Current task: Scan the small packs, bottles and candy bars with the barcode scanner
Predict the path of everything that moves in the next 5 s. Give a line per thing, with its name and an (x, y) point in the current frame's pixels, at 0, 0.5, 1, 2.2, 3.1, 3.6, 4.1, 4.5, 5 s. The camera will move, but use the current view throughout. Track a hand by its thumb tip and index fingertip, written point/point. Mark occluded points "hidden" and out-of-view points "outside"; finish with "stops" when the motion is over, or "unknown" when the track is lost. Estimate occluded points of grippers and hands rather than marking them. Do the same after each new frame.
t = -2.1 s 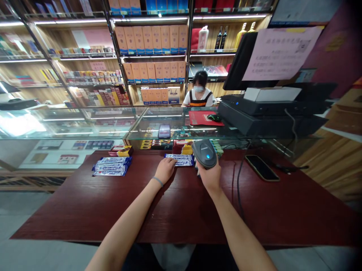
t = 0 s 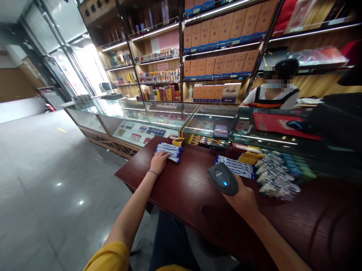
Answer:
dark gray barcode scanner: (223, 178) (228, 177) (220, 180) (260, 168) (266, 168) (246, 171) (219, 181) stops
blue and white candy bar: (169, 157) (177, 148) (193, 158) (230, 164) (239, 172) (224, 169) hidden hidden hidden
left hand: (167, 158)/(172, 154) (178, 148)/(176, 144) (194, 161)/(193, 153) (213, 166)/(220, 162) (227, 173)/(236, 170) (196, 160)/(201, 155) (166, 159)/(170, 153) (166, 160)/(170, 153) (165, 158)/(168, 156)
right hand: (224, 185)/(226, 174) (228, 183)/(230, 173) (225, 188)/(223, 178) (252, 176)/(263, 166) (258, 174)/(268, 168) (239, 178)/(246, 170) (221, 188)/(221, 175) (220, 190)/(218, 179) (220, 190)/(219, 178)

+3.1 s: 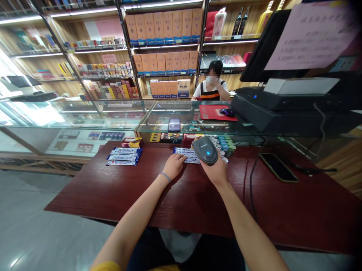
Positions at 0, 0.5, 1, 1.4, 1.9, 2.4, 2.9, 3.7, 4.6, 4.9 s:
dark gray barcode scanner: (205, 151) (192, 157) (172, 174) (171, 175) (171, 175) (173, 174) (174, 172) (199, 154) (206, 151) (205, 151)
blue and white candy bar: (189, 160) (176, 161) hidden hidden hidden hidden hidden hidden hidden hidden
blue and white candy bar: hidden hidden hidden (126, 163) (124, 163) (122, 163) (147, 160) (179, 156) (191, 164) (191, 164)
left hand: (182, 163)/(189, 158) (153, 159)/(157, 152) (121, 166)/(125, 158) (122, 167)/(126, 158) (119, 166)/(123, 162) (119, 159)/(120, 158) (148, 159)/(149, 156) (167, 158)/(172, 151) (185, 166)/(191, 160) (187, 164)/(190, 158)
right hand: (200, 158)/(206, 150) (188, 166)/(193, 157) (174, 179)/(173, 168) (175, 181)/(172, 171) (174, 181)/(172, 171) (176, 180)/(174, 168) (179, 180)/(176, 166) (197, 162)/(201, 150) (202, 159)/(206, 151) (201, 159)/(205, 152)

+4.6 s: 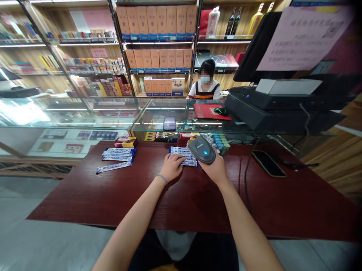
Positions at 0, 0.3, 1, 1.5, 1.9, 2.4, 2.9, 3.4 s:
dark gray barcode scanner: (202, 150) (201, 150) (190, 157) (177, 167) (170, 174) (176, 168) (175, 169) (201, 150)
blue and white candy bar: (114, 167) (114, 167) (114, 167) (110, 169) (109, 159) (140, 156) (142, 159) (168, 147)
left hand: (181, 165)/(187, 159) (183, 163)/(186, 157) (133, 160)/(138, 154) (114, 169)/(116, 164) (110, 162)/(114, 162) (141, 153)/(145, 155) (144, 156)/(147, 156) (164, 154)/(164, 148)
right hand: (198, 158)/(202, 150) (197, 159)/(201, 151) (188, 166)/(191, 156) (179, 175)/(178, 164) (174, 181)/(171, 171) (179, 175)/(177, 161) (178, 176)/(176, 164) (196, 158)/(202, 147)

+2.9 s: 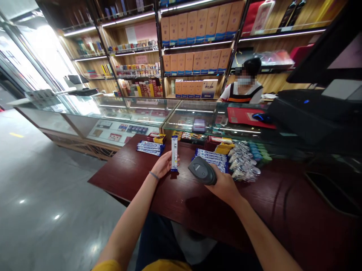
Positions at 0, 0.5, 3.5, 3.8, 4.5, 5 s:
dark gray barcode scanner: (203, 171) (234, 156) hidden hidden (207, 168) (209, 166)
blue and white candy bar: (174, 154) (195, 148) hidden hidden hidden hidden
blue and white candy bar: hidden (150, 153) (150, 153) (153, 150) (176, 150) (177, 148)
left hand: (172, 152)/(175, 153) (192, 154)/(192, 149) (148, 156)/(150, 154) (149, 151)/(152, 151) (175, 149)/(178, 150) (176, 150)/(178, 147)
right hand: (205, 179)/(204, 166) (227, 164)/(236, 154) unknown

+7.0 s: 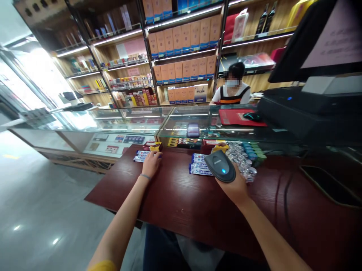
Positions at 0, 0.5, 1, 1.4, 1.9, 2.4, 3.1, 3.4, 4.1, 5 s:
dark gray barcode scanner: (221, 166) (208, 173) (208, 172) (204, 173) (196, 180) (204, 171) (237, 157) (239, 157) (236, 157) (202, 173)
blue and white candy bar: hidden (149, 159) (148, 156) (157, 158) (162, 161) (159, 155) (207, 156) (210, 159) (208, 159) hidden
left hand: (159, 158)/(162, 154) (145, 163)/(148, 155) (144, 160)/(147, 155) (159, 161)/(158, 156) (163, 165)/(163, 159) (159, 159)/(159, 154) (197, 161)/(199, 155) (205, 166)/(209, 163) (191, 160)/(195, 154) (146, 164)/(148, 159)
right hand: (215, 173)/(222, 162) (206, 180)/(208, 168) (206, 179)/(209, 168) (204, 181)/(206, 167) (202, 188)/(198, 178) (206, 180)/(207, 168) (229, 164)/(238, 156) (230, 163)/(240, 157) (228, 165)/(237, 156) (202, 181)/(203, 169)

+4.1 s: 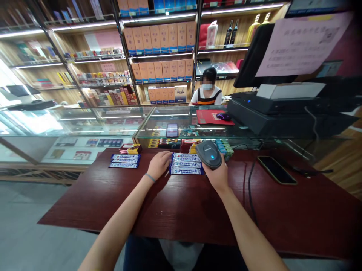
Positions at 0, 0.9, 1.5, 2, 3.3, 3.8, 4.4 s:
dark gray barcode scanner: (209, 154) (179, 173) (178, 174) (185, 168) (199, 157) (210, 154) (211, 153)
blue and white candy bar: (123, 166) (123, 166) (123, 161) (146, 153) (160, 155) (188, 157) (192, 158)
left hand: (170, 160)/(173, 154) (123, 169)/(124, 164) (123, 166)/(126, 166) (146, 150)/(149, 151) (162, 156)/(164, 153) (181, 159)/(185, 155) (185, 160)/(189, 156)
right hand: (202, 162)/(210, 153) (179, 180)/(180, 168) (179, 181)/(179, 169) (185, 176)/(187, 163) (195, 166)/(201, 156) (203, 161)/(212, 153) (204, 160)/(212, 153)

